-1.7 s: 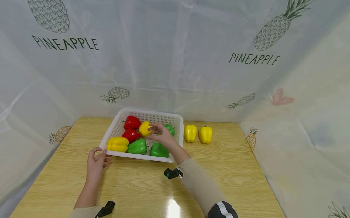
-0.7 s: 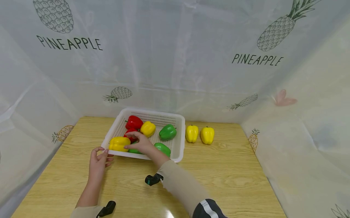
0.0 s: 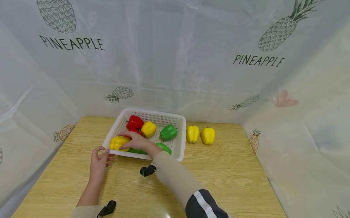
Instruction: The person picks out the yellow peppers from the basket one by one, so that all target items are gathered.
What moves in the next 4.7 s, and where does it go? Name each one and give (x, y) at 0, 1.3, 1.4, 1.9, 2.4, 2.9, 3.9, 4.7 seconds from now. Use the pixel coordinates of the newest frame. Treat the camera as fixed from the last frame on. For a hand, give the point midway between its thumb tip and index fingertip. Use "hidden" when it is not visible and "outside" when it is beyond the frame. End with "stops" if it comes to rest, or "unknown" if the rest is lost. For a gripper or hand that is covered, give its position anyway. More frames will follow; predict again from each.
yellow bell pepper: (120, 144) (122, 143) (122, 143) (123, 143) (126, 143) (131, 141) (143, 135) (163, 139)
right hand: (116, 143) (119, 144) (120, 144) (121, 143) (124, 142) (129, 141) (143, 131) (165, 135)

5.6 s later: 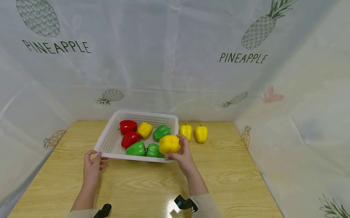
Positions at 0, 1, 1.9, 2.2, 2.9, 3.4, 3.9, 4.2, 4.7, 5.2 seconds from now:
yellow bell pepper: (170, 145) (189, 145) (204, 150) (209, 149) (216, 142) (216, 138) (217, 138) (216, 137) stops
right hand: (172, 146) (191, 146) (209, 149) (213, 147) (218, 140) (219, 136) stops

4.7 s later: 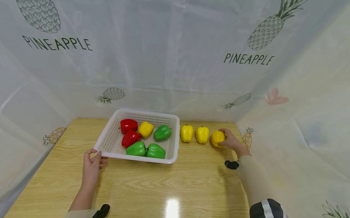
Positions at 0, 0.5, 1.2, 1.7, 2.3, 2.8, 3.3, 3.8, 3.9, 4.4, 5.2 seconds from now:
right hand: (221, 138) (221, 138) (219, 138) (218, 136) (218, 130) (205, 127) (189, 126) (173, 127) (171, 126) (161, 127) (154, 126)

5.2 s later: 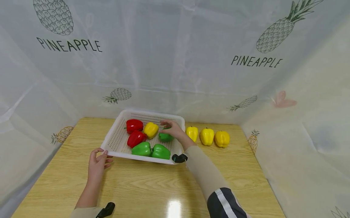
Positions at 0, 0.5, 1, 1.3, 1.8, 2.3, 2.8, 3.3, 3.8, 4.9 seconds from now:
right hand: (159, 127) (158, 127) (155, 127) (155, 128) (155, 129) (155, 129) (150, 128) (147, 129) (150, 131) (152, 131)

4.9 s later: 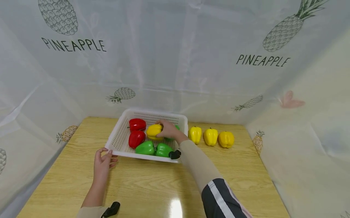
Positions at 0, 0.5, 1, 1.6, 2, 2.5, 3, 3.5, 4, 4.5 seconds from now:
yellow bell pepper: (155, 132) (157, 132) (162, 134) (172, 134) (180, 137) (194, 136) (203, 136) (213, 140) (221, 144) (231, 148)
right hand: (155, 131) (158, 131) (162, 132) (174, 131) (183, 133) (198, 133) (210, 136) (220, 139) (226, 143) (236, 146)

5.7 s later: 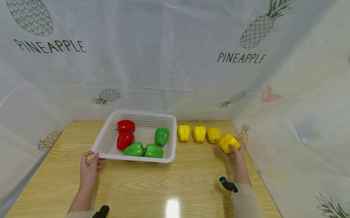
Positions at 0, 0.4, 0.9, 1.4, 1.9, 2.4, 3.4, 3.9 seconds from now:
yellow bell pepper: (230, 144) (231, 142) (232, 138) (231, 136) stops
right hand: (234, 141) (236, 141) (237, 138) (237, 135) (235, 136) (235, 135) (236, 135) (237, 133)

